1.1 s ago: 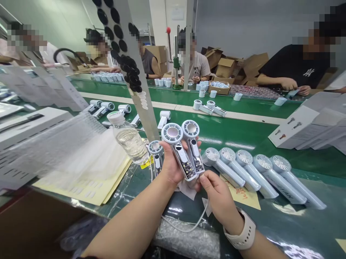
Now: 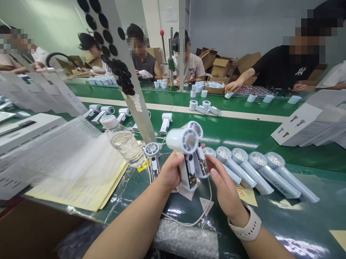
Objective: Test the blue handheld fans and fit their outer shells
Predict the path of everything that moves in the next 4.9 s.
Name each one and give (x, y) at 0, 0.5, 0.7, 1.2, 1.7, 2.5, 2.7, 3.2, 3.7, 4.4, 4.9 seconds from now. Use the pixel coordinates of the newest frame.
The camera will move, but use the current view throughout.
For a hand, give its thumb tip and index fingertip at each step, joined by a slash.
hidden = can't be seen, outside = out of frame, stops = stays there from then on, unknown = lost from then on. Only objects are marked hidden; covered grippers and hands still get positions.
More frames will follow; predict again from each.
light blue handheld fan: (184, 155) (194, 149) (194, 150) (195, 151) (192, 151) (192, 149) (191, 150) (179, 149) (196, 160) (202, 163) (202, 164)
light blue handheld fan: (198, 147) (221, 155) (222, 157) (223, 158) (221, 161) (221, 160) (219, 161) (196, 148) (213, 155) (217, 153) (219, 153)
small pale wiping cloth: (187, 191) (187, 191) (187, 191) (187, 191) (187, 191) (187, 191) (187, 191) (187, 191) (212, 170) (217, 172) (216, 174)
left hand: (185, 156)/(196, 152) (203, 162)/(199, 148) (204, 164)/(201, 151) (203, 165)/(203, 150) (200, 157)/(198, 149) (200, 155)/(198, 150) (197, 155)/(199, 154) (171, 140)/(189, 147) (195, 157)/(202, 163) (207, 170)/(210, 170) (205, 167)/(209, 171)
right hand: (211, 168)/(204, 159) (218, 164)/(216, 156) (218, 167)/(215, 158) (219, 167)/(215, 159) (218, 166)/(214, 163) (217, 164)/(214, 162) (218, 163)/(212, 154) (196, 176)/(191, 174) (213, 166)/(215, 166) (212, 168)/(219, 166) (215, 165)/(220, 169)

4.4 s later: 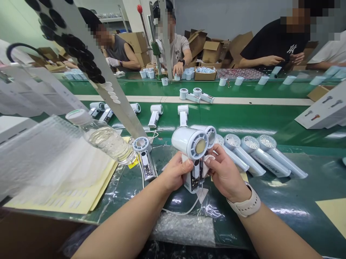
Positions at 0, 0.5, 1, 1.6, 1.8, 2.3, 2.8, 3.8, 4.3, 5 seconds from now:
light blue handheld fan: (190, 155) (190, 156) (192, 158) (169, 152) (182, 148) (190, 147) (188, 152) (197, 151) (171, 168) (180, 160)
light blue handheld fan: (206, 142) (208, 142) (208, 139) (190, 143) (210, 147) (214, 151) (216, 156) (223, 150) (241, 176) (210, 158)
small pale wiping cloth: (208, 162) (206, 165) (207, 165) (196, 178) (200, 176) stops
left hand: (195, 162)/(200, 161) (192, 160)/(199, 162) (197, 168)/(203, 165) (157, 147)/(179, 151) (187, 151)/(196, 149) (187, 143)/(197, 136) (191, 151)/(191, 146) (199, 160)/(196, 139) (184, 172)/(189, 149) (173, 153)/(189, 135)
right hand: (202, 158)/(210, 155) (205, 155)/(212, 159) (203, 155)/(210, 158) (198, 160)/(193, 149) (200, 159)/(194, 149) (221, 149)/(206, 148) (218, 146)/(208, 154) (221, 151)/(218, 138) (238, 173)/(239, 156) (212, 150)/(208, 141)

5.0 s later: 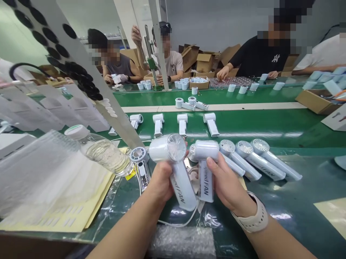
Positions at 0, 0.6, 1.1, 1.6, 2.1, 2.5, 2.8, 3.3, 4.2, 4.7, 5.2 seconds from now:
light blue handheld fan: (175, 169) (192, 163) (317, 151) outside (337, 165) hidden hidden hidden hidden hidden hidden
light blue handheld fan: (206, 165) (199, 171) (326, 154) outside hidden hidden hidden hidden hidden hidden hidden
light blue handheld fan: (211, 123) (211, 123) (211, 123) (211, 123) (208, 122) (169, 123) hidden (99, 174) (159, 153) (155, 152) (159, 151)
light blue handheld fan: (182, 123) (182, 123) (182, 123) (182, 123) (182, 123) (162, 128) hidden hidden (120, 172) (118, 170) (127, 165)
white charging cable: (189, 221) (189, 221) (189, 221) (189, 221) (189, 221) (189, 221) (189, 221) (185, 221) (184, 241) (184, 243) (183, 239)
small pale wiping cloth: (194, 180) (194, 179) (194, 179) (165, 144) (160, 155) (158, 162) stops
left hand: (168, 163)/(184, 144) (174, 161)/(188, 140) (190, 174)/(198, 169) (163, 150)/(168, 143) (176, 164)/(175, 158) (180, 158)/(179, 148) (163, 142)/(172, 141) (148, 138)/(163, 141) (135, 152)/(166, 156) (136, 153)/(167, 156) (129, 154)/(163, 157)
right hand: (207, 157)/(203, 148) (184, 186)/(205, 149) (308, 157)/(330, 139) outside (212, 129)/(214, 127) (192, 127)/(197, 128) (172, 156)/(177, 150) (177, 173)/(173, 175) (170, 190)/(179, 197) (173, 184)/(178, 194) (179, 176)/(185, 189)

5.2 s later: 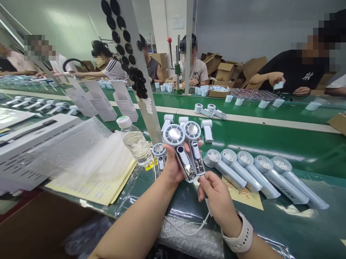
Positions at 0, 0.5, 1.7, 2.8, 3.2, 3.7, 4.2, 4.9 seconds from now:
light blue handheld fan: (194, 146) (195, 146) (236, 154) (236, 158) (238, 158) (245, 155) (259, 152) (273, 153)
light blue handheld fan: (179, 150) (183, 150) (203, 148) (203, 150) (203, 151) (205, 153) (211, 154) (218, 153)
white charging cable: (199, 229) (205, 228) (200, 218) stops
left hand: (166, 144)/(188, 153) (172, 141)/(191, 145) (207, 160)/(204, 148) (206, 156)/(202, 151) (207, 157)/(202, 153) (204, 151)/(198, 151) (203, 155)/(201, 152) (207, 156)/(203, 149)
right hand: (199, 173)/(201, 187) (206, 169)/(204, 181) (219, 164)/(223, 154) (223, 161)/(221, 158) (223, 160)/(221, 156) (237, 155)/(224, 160) (244, 156)/(227, 155) (245, 156)/(231, 162)

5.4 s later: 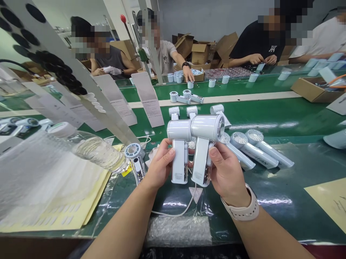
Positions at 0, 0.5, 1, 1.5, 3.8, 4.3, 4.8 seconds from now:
light blue handheld fan: (204, 147) (206, 145) (202, 146) (204, 155) hidden (257, 245) (272, 165)
light blue handheld fan: (180, 148) (182, 149) (177, 149) (169, 152) hidden hidden (244, 152)
left hand: (176, 150)/(178, 144) (178, 150)/(178, 146) (176, 154)/(176, 142) (170, 148)/(178, 149) (66, 208)/(114, 177) outside/(174, 236) (193, 188)/(183, 160)
right hand: (210, 145)/(203, 141) (212, 144)/(203, 142) (212, 140)/(201, 142) (212, 143)/(203, 149) unknown

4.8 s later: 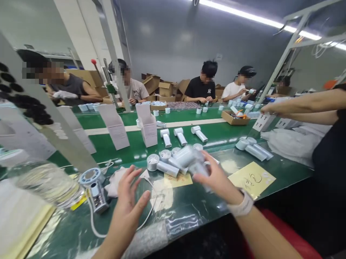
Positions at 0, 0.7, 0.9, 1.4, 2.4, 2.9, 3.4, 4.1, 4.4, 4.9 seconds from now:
light blue handheld fan: (197, 163) (237, 144) (237, 144) hidden hidden hidden hidden hidden hidden hidden
light blue handheld fan: (184, 158) (229, 146) (229, 146) hidden hidden hidden hidden hidden hidden hidden
light blue handheld fan: (199, 134) (199, 134) (198, 131) (186, 131) (141, 172) (126, 170) (107, 166) (112, 169) (107, 170) (104, 171)
light blue handheld fan: (180, 135) (180, 135) (180, 135) (180, 135) (174, 171) (166, 163) (157, 155) (143, 162) (141, 161) (140, 163)
light blue handheld fan: (166, 137) (166, 137) (166, 137) (168, 137) (173, 136) (113, 178) (96, 180) (96, 180) hidden hidden
white charging cable: (144, 222) hidden hidden hidden hidden hidden (142, 230) (130, 238) (129, 236) (130, 233)
left hand: (145, 186)/(141, 171) (149, 165)/(153, 163) (147, 166)/(151, 163) (150, 169)/(154, 165) (126, 170)/(153, 168) unknown
right hand: (194, 174)/(200, 150) (217, 140)/(215, 138) (194, 138)/(196, 137) (189, 136)/(193, 141) (181, 139)/(180, 143) (136, 189)/(129, 186) (131, 196)/(132, 196) (127, 191)/(138, 203) (127, 192)/(134, 203) (132, 185)/(142, 195)

